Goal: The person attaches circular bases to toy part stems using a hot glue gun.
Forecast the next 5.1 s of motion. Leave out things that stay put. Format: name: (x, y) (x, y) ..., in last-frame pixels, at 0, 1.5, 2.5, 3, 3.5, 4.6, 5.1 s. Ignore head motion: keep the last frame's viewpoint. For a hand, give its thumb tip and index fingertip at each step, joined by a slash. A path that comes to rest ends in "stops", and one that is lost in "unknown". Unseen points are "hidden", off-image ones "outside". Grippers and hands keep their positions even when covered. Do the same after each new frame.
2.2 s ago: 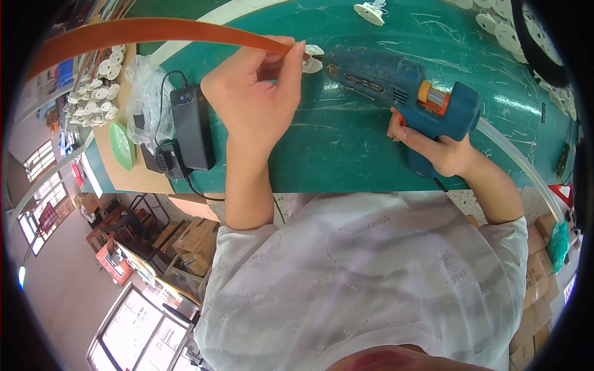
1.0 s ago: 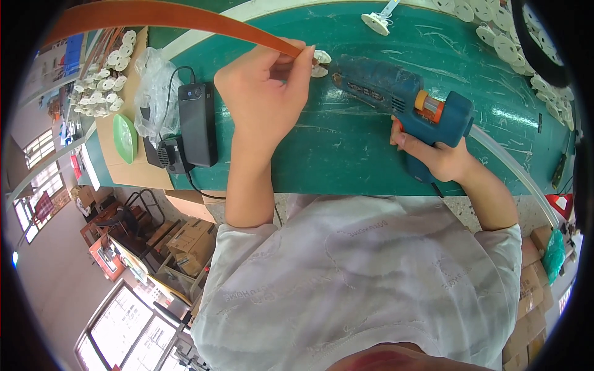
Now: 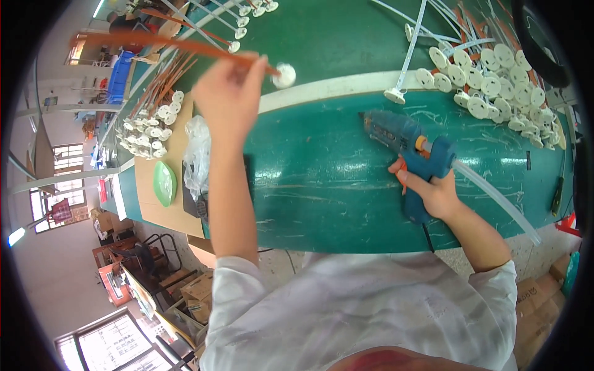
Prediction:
blue hot glue gun: (413, 148) (404, 148) (398, 166) (399, 164) stops
orange and white strip with round base: (190, 46) (200, 31) hidden hidden hidden hidden hidden
orange and white strip with round base: (410, 48) (401, 33) (285, 124) (299, 129) (295, 126) (269, 113) (236, 176)
left hand: (264, 64)/(255, 58) (393, 55)/(378, 46) (318, 133)/(308, 129) (320, 131)/(311, 129) (321, 131)/(310, 129) (319, 130)/(312, 123) (317, 150)/(331, 141)
right hand: (404, 174)/(404, 156) (394, 173)/(398, 158) (395, 198)/(387, 178) (394, 197)/(388, 177) stops

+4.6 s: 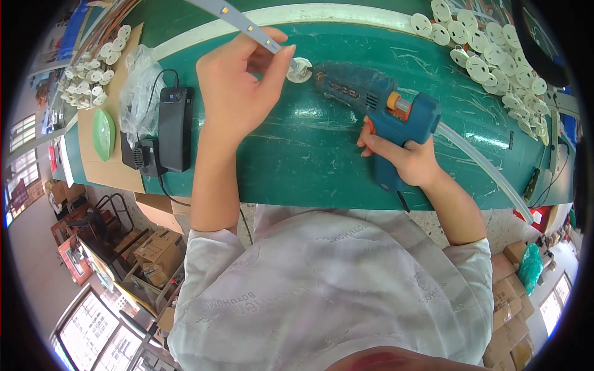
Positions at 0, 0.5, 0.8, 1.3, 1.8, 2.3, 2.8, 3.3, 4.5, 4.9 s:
blue hot glue gun: (381, 104) (380, 103) (379, 103) (397, 96) (391, 101) (389, 102) (387, 103) (389, 102) (383, 105) (384, 99)
orange and white strip with round base: (232, 17) (175, 99) (183, 128) (239, 13) (275, 29) (290, 40) (291, 39) (283, 34) (279, 24) outside
left hand: (291, 49)/(284, 41) (285, 74)/(306, 64) (273, 81)/(294, 72) (275, 46)/(272, 35) (296, 39)/(284, 36) (300, 39)/(294, 38) (300, 40)/(293, 40) (302, 42)/(289, 39) (305, 40)/(290, 39) (306, 42)/(294, 44)
right hand: (371, 138)/(368, 122) (369, 142)/(368, 125) (371, 141)/(369, 124) (384, 131)/(377, 109) (378, 140)/(370, 114) (376, 138)/(371, 120) (375, 137)/(370, 122) (378, 136)/(372, 121) (373, 136)/(372, 127) (373, 132)/(372, 114)

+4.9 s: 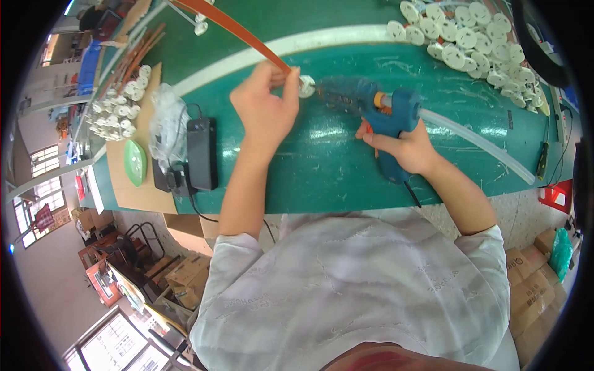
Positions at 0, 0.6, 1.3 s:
orange and white strip with round base: (237, 30) (204, 37) outside
left hand: (299, 69)/(290, 73) (278, 63)/(272, 63) outside
right hand: (371, 138)/(368, 122) (368, 123)/(369, 111) (368, 141)/(368, 127)

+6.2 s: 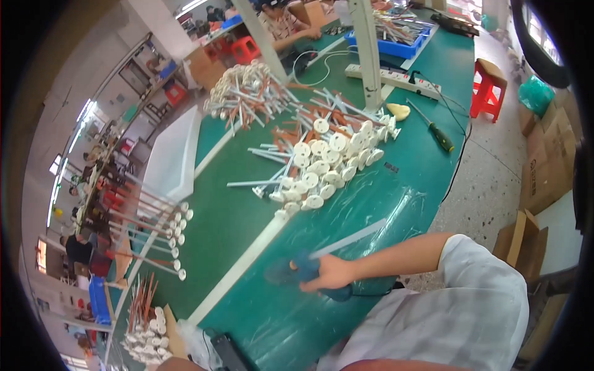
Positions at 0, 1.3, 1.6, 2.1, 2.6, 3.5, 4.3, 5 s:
orange and white strip with round base: hidden hidden hidden hidden hidden (276, 179) (218, 191) (213, 295)
right hand: (306, 294)/(295, 277) (309, 291)/(296, 273) (308, 296)/(295, 275) (306, 298)/(297, 285) (307, 297)/(296, 279) (307, 297)/(293, 277) (307, 297)/(293, 279) (316, 284)/(307, 273)

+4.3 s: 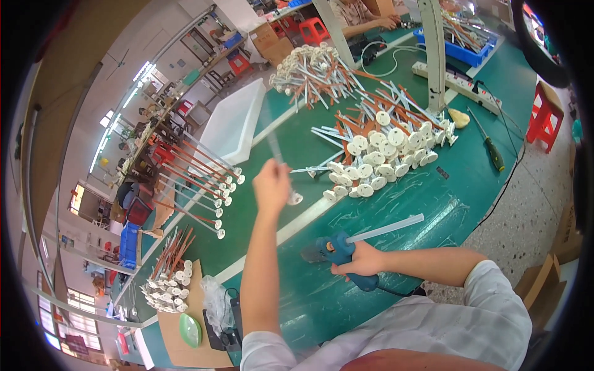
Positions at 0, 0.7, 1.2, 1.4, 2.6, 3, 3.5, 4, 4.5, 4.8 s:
blue hot glue gun: (336, 250) (348, 242) (346, 238) (349, 254) (347, 251) stops
orange and white strip with round base: (277, 153) (249, 251) (248, 266) (298, 267) (243, 257) (243, 257) (239, 253) (236, 262) (234, 255) (238, 263)
left hand: (287, 165)/(287, 170) (283, 260)/(271, 249) (294, 268)/(282, 246) (298, 266)/(286, 245) (302, 264)/(294, 245) stops
right hand: (337, 273)/(330, 252) (350, 262)/(344, 250) (352, 262)/(339, 250) (361, 275)/(338, 265) (348, 272)/(343, 266) stops

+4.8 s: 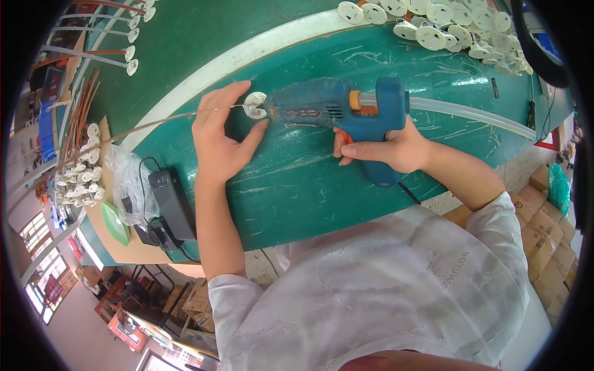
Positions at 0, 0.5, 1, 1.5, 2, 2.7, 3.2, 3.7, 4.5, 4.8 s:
blue hot glue gun: (347, 111) (353, 114) (355, 113) (356, 110) (357, 107) (359, 109) (357, 112) (361, 111) (354, 105) (350, 104)
orange and white strip with round base: (148, 125) (144, 121) (147, 132) (146, 104) (149, 105) (150, 102) (149, 103) (149, 103) (141, 104) (188, 67)

